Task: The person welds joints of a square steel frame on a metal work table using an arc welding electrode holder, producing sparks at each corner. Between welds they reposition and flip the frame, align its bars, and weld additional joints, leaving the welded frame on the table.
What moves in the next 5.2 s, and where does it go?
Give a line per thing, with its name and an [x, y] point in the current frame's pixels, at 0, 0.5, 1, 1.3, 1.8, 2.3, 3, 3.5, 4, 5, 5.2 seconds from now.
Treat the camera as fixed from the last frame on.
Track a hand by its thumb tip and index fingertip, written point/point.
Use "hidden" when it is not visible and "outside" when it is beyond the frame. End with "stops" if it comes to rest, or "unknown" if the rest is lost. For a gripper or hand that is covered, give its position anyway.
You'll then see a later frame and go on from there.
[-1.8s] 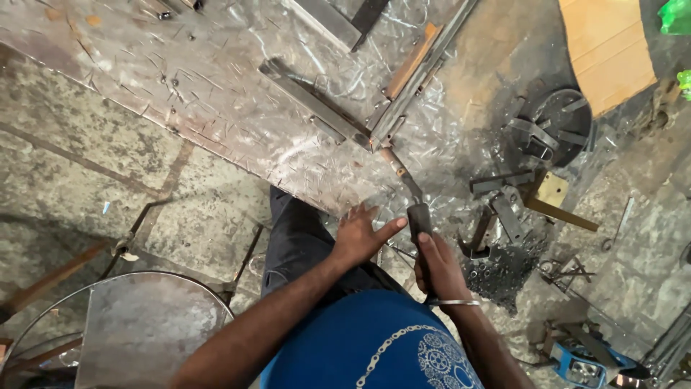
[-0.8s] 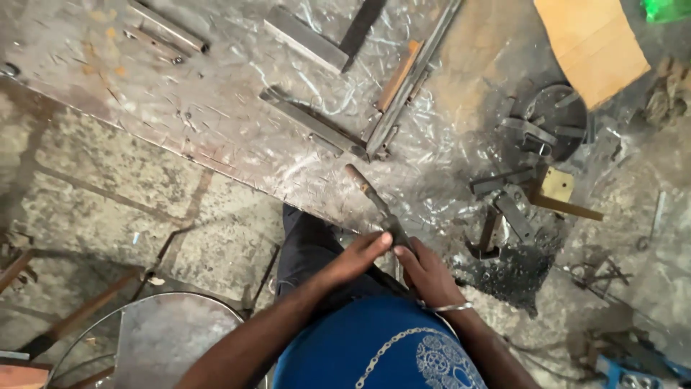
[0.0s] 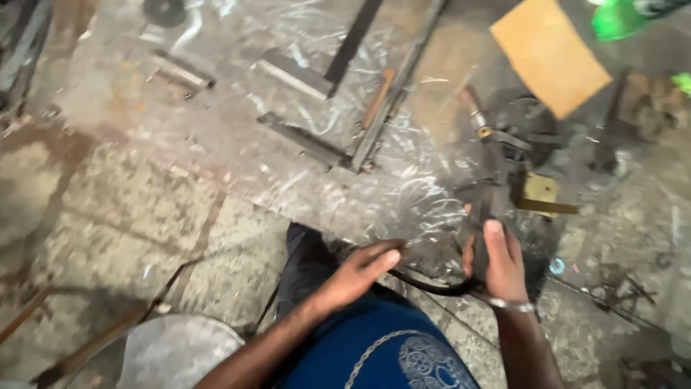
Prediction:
black welding torch: [497, 186] [481, 201] [426, 223] [413, 223] [396, 224] [409, 226] [426, 237] [415, 254] [417, 243] [397, 230] [397, 230]
L-shaped square steel tube frame: [389, 106] [389, 106] [389, 106] [389, 106] [415, 103] [416, 100] stops
left hand: [395, 256]/[404, 246] [373, 253]/[376, 247] [325, 201]/[318, 196] [316, 142]/[321, 120] [320, 145]/[331, 131] [324, 145]/[334, 132] [370, 187]/[385, 160] [375, 196]/[391, 165] [383, 229]/[367, 215] [391, 224]/[374, 231] [391, 223]/[374, 237]
right hand: [497, 220]/[469, 207] [485, 213]/[476, 233] [429, 247]/[424, 259] [409, 249]/[408, 242] [392, 246]/[394, 251] [400, 248]/[400, 253] [421, 259]/[410, 272] [408, 277]/[400, 286] [415, 267]/[406, 271] [397, 246]/[389, 262] [395, 245]/[388, 261]

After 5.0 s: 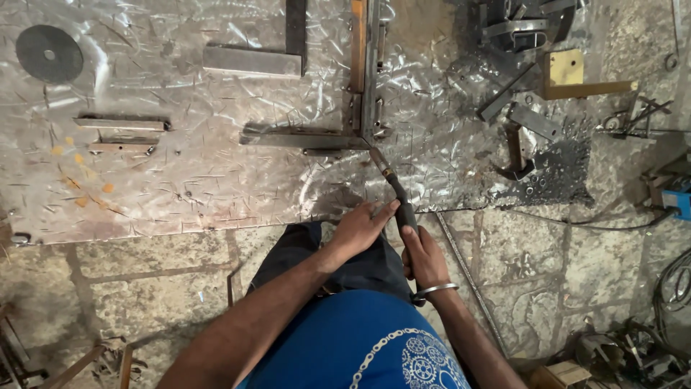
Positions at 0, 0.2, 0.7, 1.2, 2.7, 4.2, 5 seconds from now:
left hand: [394, 207]/[381, 210] [394, 205]/[383, 217] [396, 205]/[390, 205] [387, 218]/[400, 199] [395, 202]/[384, 221] [396, 204]/[383, 207] [398, 204]/[391, 216]

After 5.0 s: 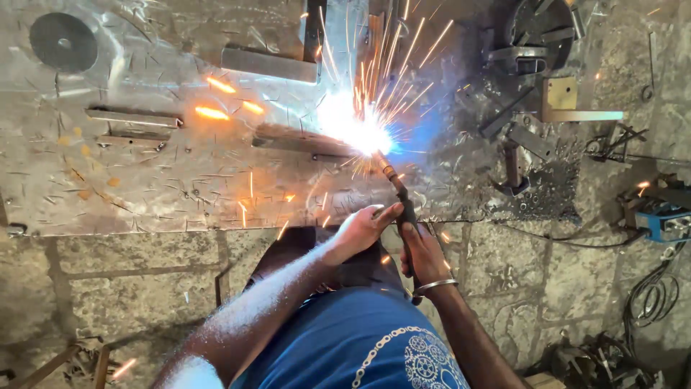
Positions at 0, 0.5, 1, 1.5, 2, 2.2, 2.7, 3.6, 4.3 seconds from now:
left hand: [400, 208]/[391, 221] [399, 206]/[386, 221] [400, 211]/[388, 228] [400, 210]/[385, 224] [400, 213]/[385, 219] [401, 211]/[386, 224] [401, 214]/[389, 221] [403, 218]/[381, 225] [405, 217]/[380, 209]

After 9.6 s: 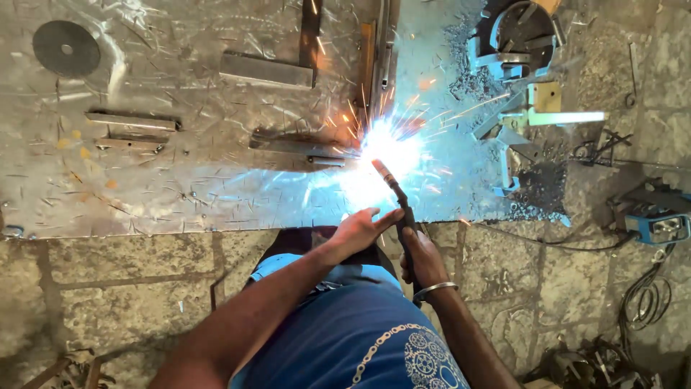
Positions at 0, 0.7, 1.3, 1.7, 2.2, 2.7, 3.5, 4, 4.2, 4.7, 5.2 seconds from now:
black welding torch: [405, 210] [404, 210] [407, 205] [475, 157] [486, 119] [488, 112] stops
L-shaped square steel tube frame: [380, 73] [380, 73] [380, 73] [380, 73] [380, 73] [388, 49] [372, 42] [376, 22] outside outside [503, 54]
left hand: [398, 216]/[375, 212] [399, 217]/[372, 210] [395, 212]/[376, 219] [363, 215]/[352, 215] [263, 204]/[264, 199] [252, 132]/[237, 126] [246, 131]/[237, 134] [239, 130]/[235, 137] [247, 148]/[234, 163] [233, 212]/[199, 235] [61, 108]/outside
right hand: [410, 230]/[401, 240] [410, 230]/[401, 244] [412, 226]/[409, 241] [479, 167]/[473, 175] [470, 130]/[496, 113] [435, 32]/[446, 27] outside outside outside outside unknown

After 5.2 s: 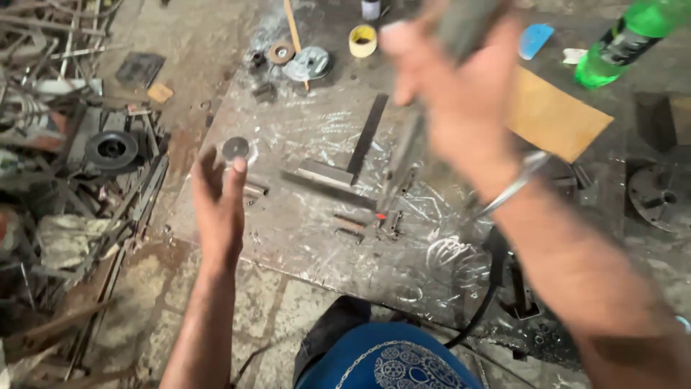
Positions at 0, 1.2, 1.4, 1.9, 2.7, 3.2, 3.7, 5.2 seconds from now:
L-shaped square steel tube frame: [406, 153] [304, 166] [311, 163] [319, 173] [322, 172] [328, 185] [330, 200] [333, 178]
left hand: [238, 164]/[213, 147] [168, 144]/[196, 149] [192, 140]/[212, 147] [239, 151]/[234, 174] [271, 153]/[256, 159] [324, 193]/[328, 177] [330, 196]/[333, 187] [331, 153]/[313, 134]
right hand: [395, 39]/[426, 26] [440, 130]/[444, 128] [431, 128]/[435, 125] [429, 140]/[432, 136] [423, 145]/[427, 134] [426, 143]/[431, 132] [433, 145]/[440, 139] [426, 140]/[433, 131]

